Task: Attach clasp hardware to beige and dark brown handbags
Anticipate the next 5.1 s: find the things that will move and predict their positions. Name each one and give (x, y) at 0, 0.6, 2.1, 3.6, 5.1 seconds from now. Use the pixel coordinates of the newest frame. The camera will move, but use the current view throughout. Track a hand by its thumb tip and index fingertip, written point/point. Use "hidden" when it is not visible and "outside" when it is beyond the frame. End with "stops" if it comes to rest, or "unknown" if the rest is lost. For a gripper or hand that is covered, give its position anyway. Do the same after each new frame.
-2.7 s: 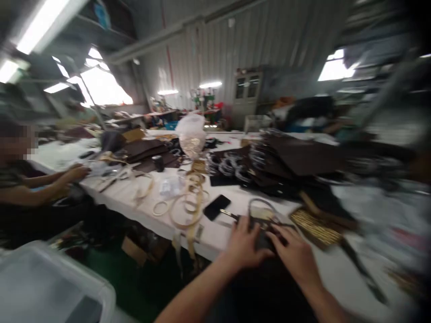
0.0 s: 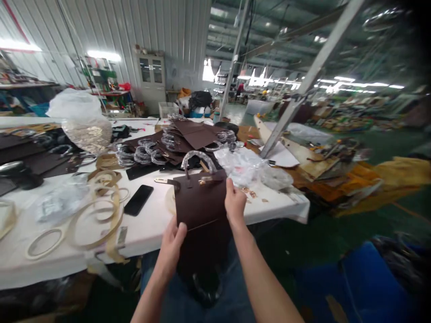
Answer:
dark brown handbag: (201, 205) (190, 218) (167, 232) (166, 229) (171, 230)
left hand: (185, 218)/(188, 211) (183, 207)/(165, 200) (148, 209)/(155, 217) (150, 218)/(158, 222) (154, 221)/(150, 224)
right hand: (225, 180)/(221, 194) (219, 194)/(219, 196) (160, 210)/(159, 203) (157, 213)/(155, 214) (258, 199)/(261, 201)

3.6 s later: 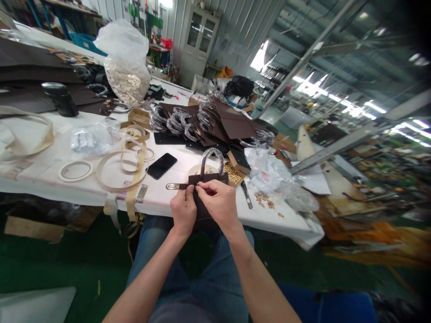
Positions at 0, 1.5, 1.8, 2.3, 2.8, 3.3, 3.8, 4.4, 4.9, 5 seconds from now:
dark brown handbag: (204, 205) (198, 206) (201, 207) (199, 213) (202, 213) (205, 209) (209, 210) (211, 214) (210, 211) (210, 214)
left hand: (191, 188)/(194, 194) (187, 191)/(181, 192) (183, 192)/(179, 192) (185, 195)/(180, 195) unknown
right hand: (201, 186)/(198, 187) (289, 213)/(293, 217) (286, 215)/(287, 216) (211, 198)/(207, 186) (221, 185)/(217, 184) (222, 187)/(220, 185) (223, 188)/(220, 185) (223, 190)/(218, 187) (226, 192)/(235, 186) (231, 195)/(245, 188)

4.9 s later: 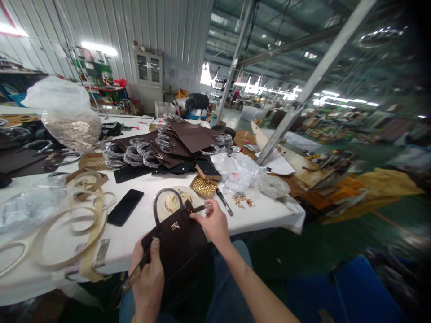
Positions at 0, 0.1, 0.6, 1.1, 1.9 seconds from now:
dark brown handbag: (178, 246) (178, 251) (179, 250) (179, 252) (178, 255)
right hand: (193, 215)/(202, 203) (198, 216)/(212, 202) (195, 218)/(194, 214) (194, 217)/(197, 215) (193, 252)/(200, 238)

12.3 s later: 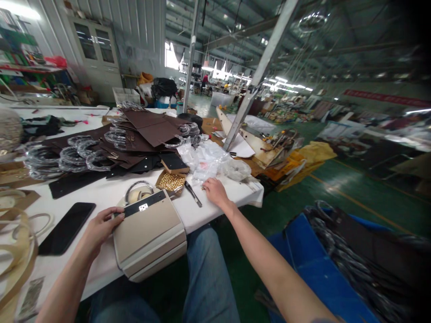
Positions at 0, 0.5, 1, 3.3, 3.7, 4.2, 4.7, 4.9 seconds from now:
beige handbag: (149, 234) (150, 235) (148, 235) hidden (146, 240) (138, 241) (138, 237) (138, 230)
small metal clasp piece: hidden hidden hidden hidden (115, 215) (105, 217) hidden hidden

